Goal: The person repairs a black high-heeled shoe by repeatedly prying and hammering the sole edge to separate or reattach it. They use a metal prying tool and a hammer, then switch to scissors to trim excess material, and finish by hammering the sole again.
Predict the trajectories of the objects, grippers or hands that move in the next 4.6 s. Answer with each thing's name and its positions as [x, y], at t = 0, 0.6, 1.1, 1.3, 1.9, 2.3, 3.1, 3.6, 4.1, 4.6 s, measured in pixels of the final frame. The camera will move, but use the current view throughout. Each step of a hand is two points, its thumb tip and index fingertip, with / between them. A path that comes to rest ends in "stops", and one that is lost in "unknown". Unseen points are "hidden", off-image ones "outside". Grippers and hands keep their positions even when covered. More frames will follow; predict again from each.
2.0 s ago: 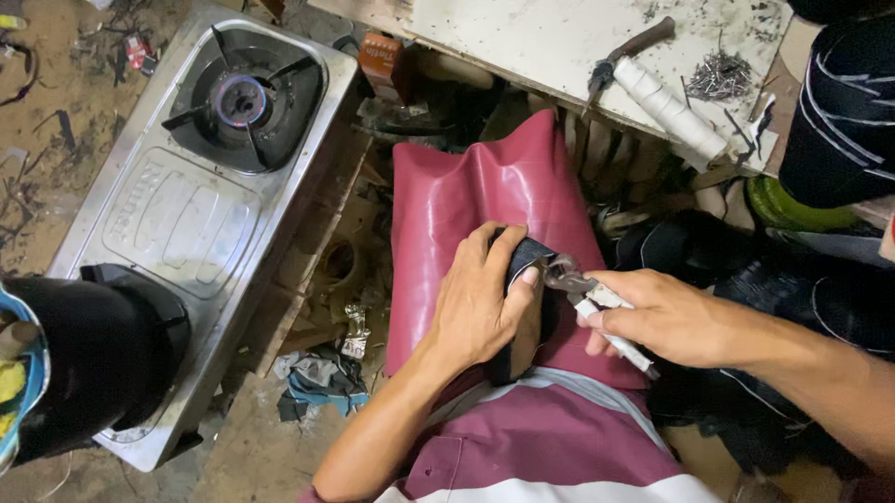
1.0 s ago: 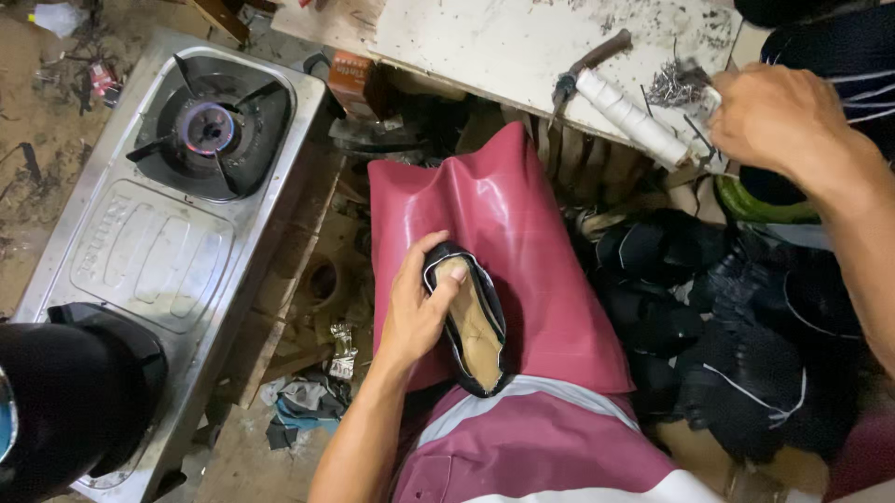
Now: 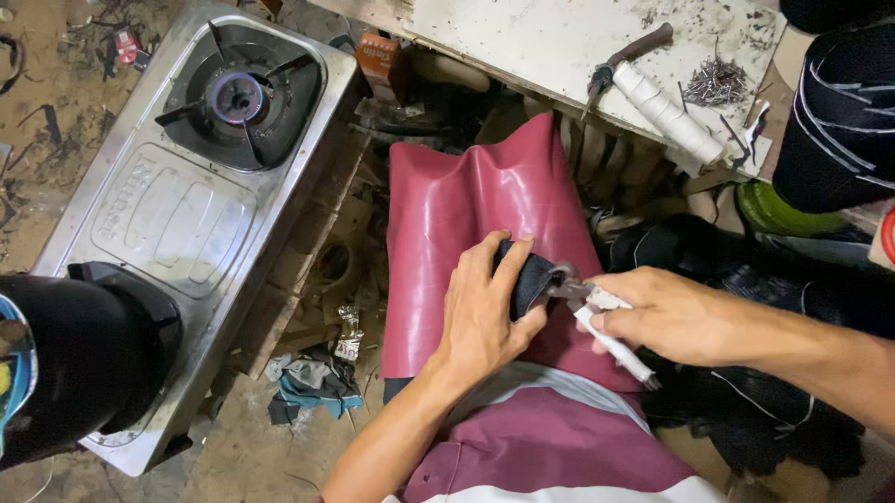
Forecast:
black shoe on a wooden last: [526, 286] [514, 289] [535, 321] [533, 322] [498, 297] [493, 286] [489, 273] [489, 305] [487, 353] [497, 352]
metal pincers with white-wrapped handles: [597, 310] [575, 298] [610, 331] [610, 334] [579, 371] [576, 381] stops
red-handled scissors: hidden hidden hidden hidden hidden outside outside [761, 295] [595, 356] [620, 348]
left hand: [538, 307]/[525, 237] [517, 306]/[502, 229] [521, 302]/[535, 279] [522, 306]/[537, 282] [468, 269]/[476, 231] [513, 262]/[471, 200] [499, 311]/[502, 220] [495, 350]/[490, 270] [495, 395]/[484, 330] [501, 398]/[510, 319]
right hand: [597, 322]/[583, 325] [566, 314]/[556, 297] [602, 348]/[596, 336] [601, 343]/[597, 326] [582, 346]/[575, 313] [641, 231]/[652, 203] outside [710, 346]/[716, 318] [575, 400]/[608, 336] [588, 389]/[615, 327]

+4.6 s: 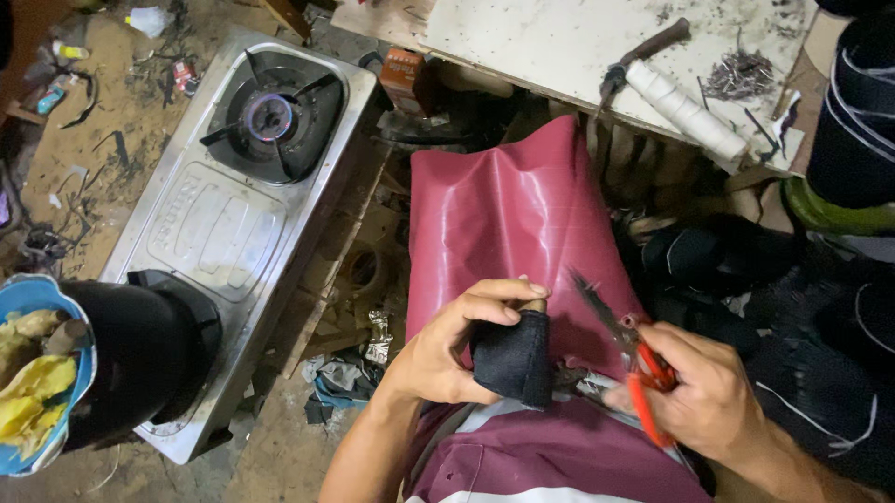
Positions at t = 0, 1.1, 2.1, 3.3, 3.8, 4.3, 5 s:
black shoe on a wooden last: [512, 355] [565, 414] [500, 345] [486, 359] [488, 363] [493, 363] [519, 361]
red-handled scissors: [629, 349] [577, 305] [576, 293] [621, 350] [603, 346] [610, 347] [652, 350]
left hand: [510, 399]/[516, 320] [472, 322]/[473, 325] [508, 388]/[501, 298] [489, 392]/[478, 333] [492, 391]/[479, 335] [495, 395]/[487, 332] [530, 387]/[517, 328]
right hand: [604, 393]/[632, 330] [575, 340]/[586, 311] [558, 328]/[573, 284] [626, 393]/[644, 331] [598, 389]/[625, 318] [602, 378]/[634, 321] [665, 384]/[692, 338]

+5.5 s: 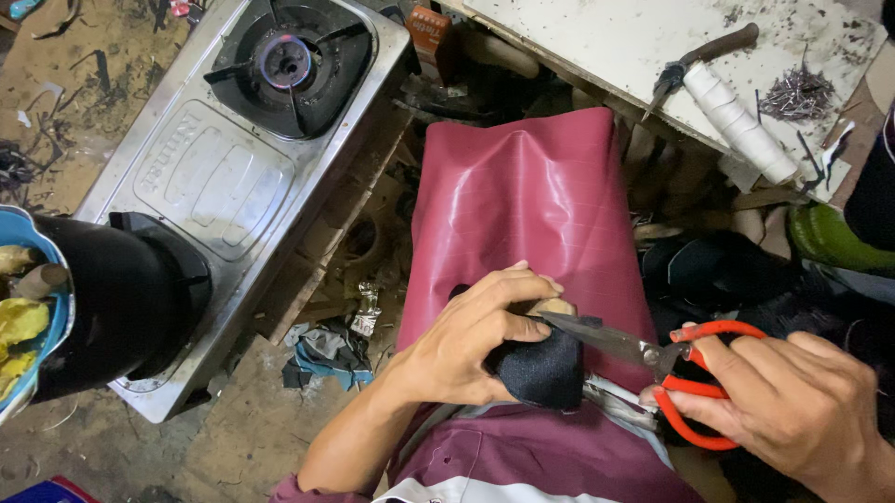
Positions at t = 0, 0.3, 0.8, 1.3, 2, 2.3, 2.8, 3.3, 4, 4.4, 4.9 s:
black shoe on a wooden last: [538, 361] [499, 323] [482, 309] [491, 298] [511, 304] [578, 294] [577, 286] [534, 206] stops
metal pincers with white-wrapped handles: [613, 398] [613, 398] [613, 398] [613, 398] [613, 398] [613, 398] [613, 398] [580, 380] [583, 388] [609, 357] [584, 295]
red-handled scissors: [660, 358] [683, 199] [610, 11] [625, 6] stops
left hand: [545, 393]/[540, 329] [508, 371]/[490, 281] [480, 284]/[462, 226] [484, 257]/[467, 210] [517, 282]/[497, 220] [556, 354]/[540, 272] [550, 340]/[535, 272] [488, 247]/[504, 186] [500, 232]/[512, 192] stops
right hand: [663, 390]/[705, 347] [668, 236]/[698, 204] [595, 33]/[641, 37] [545, 212]/[549, 165] [652, 225]/[652, 215] [796, 154]/[797, 155] [681, 142]/[686, 137] [571, 397]/[576, 361] [585, 407]/[575, 369] [624, 351]/[596, 323] [579, 324]/[542, 261]

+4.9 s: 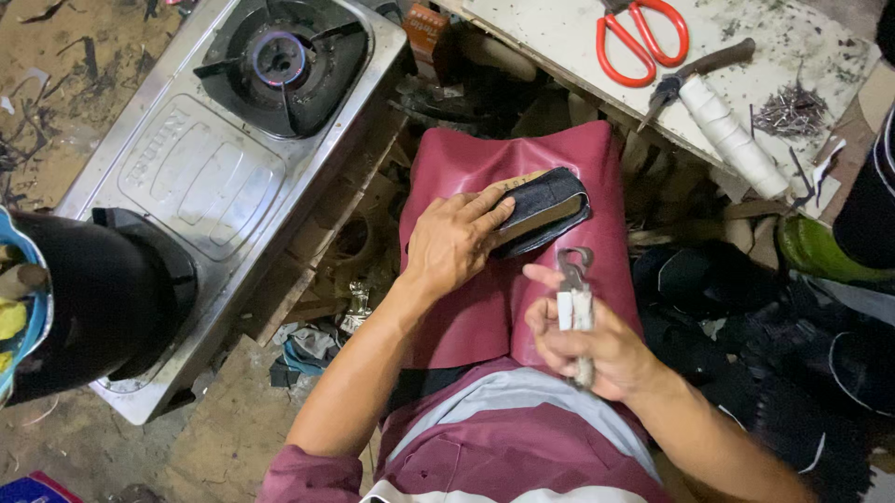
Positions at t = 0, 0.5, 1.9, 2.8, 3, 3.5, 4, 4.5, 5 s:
metal pincers with white-wrapped handles: [575, 307] [550, 271] [560, 239] [510, 298] [507, 287] [518, 275] [550, 268] [559, 271] [524, 265]
left hand: [495, 239]/[510, 200] [497, 240]/[511, 204] [525, 223]/[526, 179] [463, 272]/[469, 236] [472, 258]/[476, 224] [485, 242]/[493, 211] [480, 244]/[488, 205] [481, 255]/[489, 206] [479, 260]/[481, 194]
right hand: [570, 335]/[535, 269] [546, 282]/[536, 254] [556, 247]/[568, 248] [508, 309]/[492, 279] [518, 299]/[510, 258] [517, 288]/[509, 273] [531, 270]/[541, 269] [547, 271]/[559, 268] [525, 277]/[537, 273]

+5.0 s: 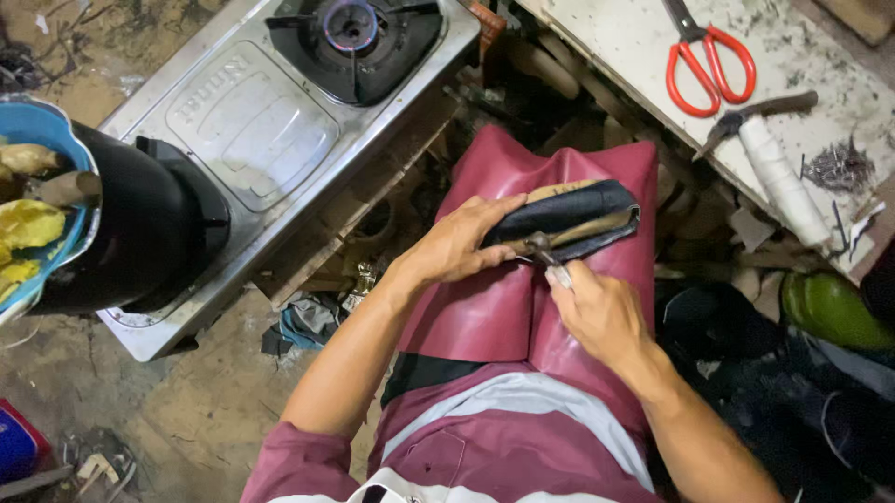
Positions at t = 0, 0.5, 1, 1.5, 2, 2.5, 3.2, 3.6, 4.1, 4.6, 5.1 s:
black shoe on a wooden last: [562, 221] [561, 221] [597, 211] [560, 215] [569, 216] [578, 212] [579, 211] [576, 215] [579, 208] [576, 212] [557, 205]
metal pincers with white-wrapped handles: [555, 270] [531, 271] [539, 324] [556, 302] [559, 282] [552, 279] [572, 280] [593, 269] [606, 276] [606, 243] [607, 237]
left hand: [510, 258]/[524, 193] [498, 264]/[525, 195] [616, 215]/[659, 164] [504, 260]/[520, 213] [511, 261]/[534, 216] [546, 233]/[555, 192] [559, 230]/[577, 186] [546, 240]/[572, 195] [583, 215]/[583, 175] [567, 226]/[588, 173] [479, 221]/[487, 194]
right hand: [553, 281]/[564, 280] [529, 286]/[544, 286] [531, 330]/[542, 327] [554, 314]/[547, 291] [562, 299]/[559, 255] [549, 292]/[551, 261] [560, 278]/[553, 271] [591, 276]/[582, 272] [602, 285]/[606, 285] [602, 243]/[610, 252] [597, 243]/[610, 250]

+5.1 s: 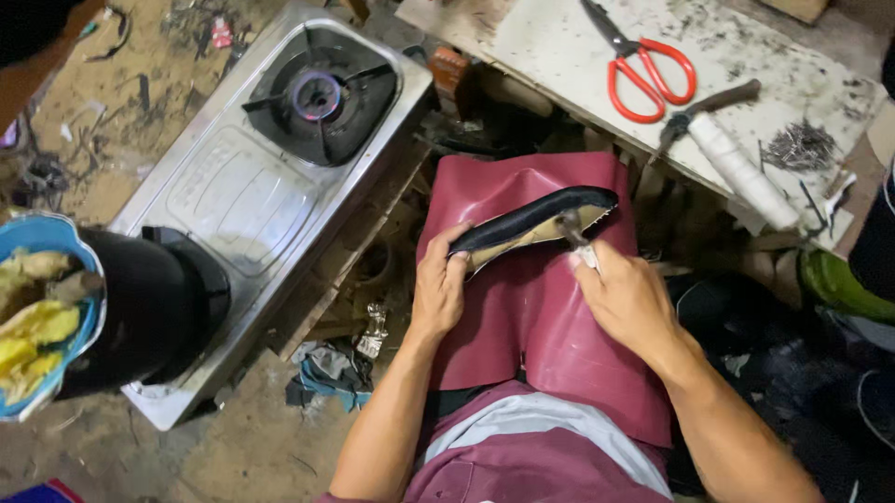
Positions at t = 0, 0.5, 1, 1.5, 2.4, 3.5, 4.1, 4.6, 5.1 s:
black shoe on a wooden last: [531, 226] [530, 236] [556, 285] [521, 339] [547, 345] [531, 345] [540, 330] [543, 332] [544, 337]
metal pincers with white-wrapped handles: [583, 250] [626, 262] [663, 278] [616, 321] [610, 345] [566, 330] [587, 319] [590, 292] [585, 319]
left hand: [459, 253]/[464, 226] [465, 272]/[472, 234] [519, 341]/[505, 288] [497, 304]/[519, 264] [546, 261]/[566, 286] [511, 254]/[538, 275] [549, 316]/[545, 245] [559, 304]/[558, 246] [555, 295]/[564, 253]
right hand: [574, 257]/[590, 262] [605, 267]/[612, 275] [632, 276]/[635, 285] [611, 327]/[594, 308] [603, 360]/[593, 360] [559, 352]/[571, 351] [579, 326]/[576, 333] [608, 318]/[597, 270] [590, 335]/[585, 282]

